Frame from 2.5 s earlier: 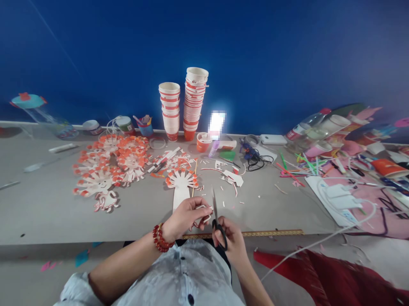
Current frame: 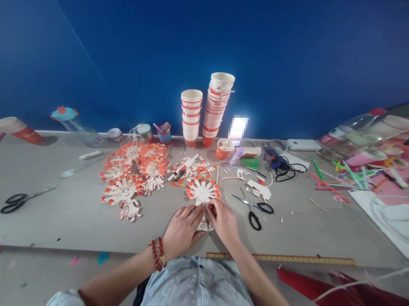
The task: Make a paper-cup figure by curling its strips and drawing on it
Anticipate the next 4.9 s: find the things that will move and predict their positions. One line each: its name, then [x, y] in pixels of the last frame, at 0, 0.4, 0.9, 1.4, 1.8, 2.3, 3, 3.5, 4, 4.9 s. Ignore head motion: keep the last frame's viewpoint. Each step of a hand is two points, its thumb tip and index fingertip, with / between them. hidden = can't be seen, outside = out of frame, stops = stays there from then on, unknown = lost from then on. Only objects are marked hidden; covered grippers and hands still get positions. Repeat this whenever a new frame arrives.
left hand: [204, 231]/[206, 212] [205, 231]/[206, 211] [201, 226]/[207, 210] stops
right hand: [209, 207]/[209, 208] [209, 207]/[209, 208] [209, 207]/[208, 209] [209, 207]/[208, 210] [209, 207]/[209, 211] [213, 221]/[206, 217] [211, 224]/[207, 218] stops

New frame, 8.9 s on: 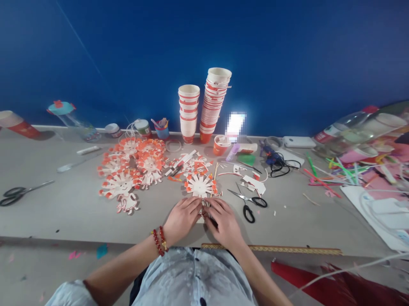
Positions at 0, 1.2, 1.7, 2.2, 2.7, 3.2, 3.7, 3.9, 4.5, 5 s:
black and clear pen: [178, 167] [178, 167] [178, 167] [178, 167] [178, 167] [173, 167] [234, 191] [235, 210] [241, 212] [213, 216]
black pen cap: hidden hidden hidden hidden hidden hidden [227, 175] [225, 192] [232, 190] [203, 210]
right hand: [209, 216]/[202, 209] [209, 216]/[201, 207] [212, 216]/[205, 208] [238, 179]/[233, 177] [206, 168]/[202, 168] [179, 165]/[177, 165] [228, 179]/[221, 187] [228, 192]/[223, 203] [231, 192]/[226, 197] [209, 214]/[209, 219]

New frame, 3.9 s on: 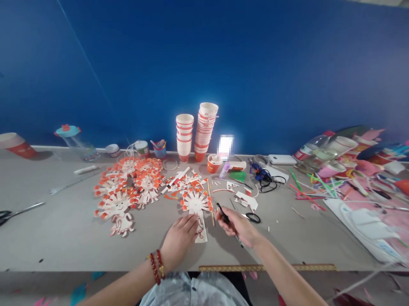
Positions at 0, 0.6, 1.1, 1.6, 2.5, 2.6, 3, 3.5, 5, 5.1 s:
black and clear pen: [229, 224] [234, 225] [209, 232] [210, 237] [234, 245] [233, 250] [240, 228] [211, 237] stops
black pen cap: [219, 207] [225, 205] [200, 227] [199, 233] [170, 198] [168, 196] stops
left hand: [197, 232]/[201, 221] [197, 232]/[202, 221] [197, 233]/[202, 221] [199, 237]/[200, 230] [181, 220]/[184, 213] [190, 231]/[196, 225] [195, 238]/[200, 225] [195, 237]/[201, 223] [199, 231]/[201, 221] [198, 231]/[201, 220]
right hand: [222, 207]/[218, 219] [225, 207]/[221, 213] [205, 231]/[206, 237] [205, 236]/[203, 240] [225, 233]/[220, 222] [224, 232]/[218, 229] [221, 220]/[214, 221] [206, 221]/[198, 217] stops

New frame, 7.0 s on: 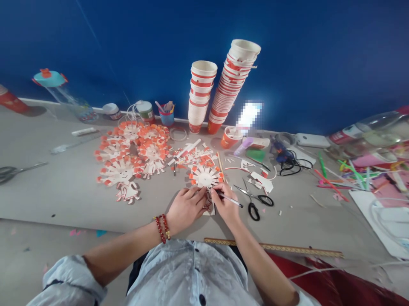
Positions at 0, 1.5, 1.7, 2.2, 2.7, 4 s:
black and clear pen: [228, 198] [225, 195] [226, 196] [228, 198] [228, 203] [228, 209]
right hand: [213, 190]/[213, 192] [212, 191]/[214, 194] [213, 191]/[214, 194] [215, 192]/[216, 196] [215, 195]/[216, 198] [216, 201]/[218, 205]

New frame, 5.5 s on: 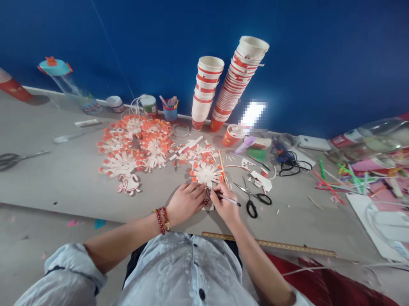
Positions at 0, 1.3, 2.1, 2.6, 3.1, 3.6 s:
right hand: [213, 191]/[214, 194] [214, 195]/[216, 199] [215, 197]/[217, 201] [217, 199]/[219, 204] [215, 190]/[215, 194] [214, 189]/[214, 194]

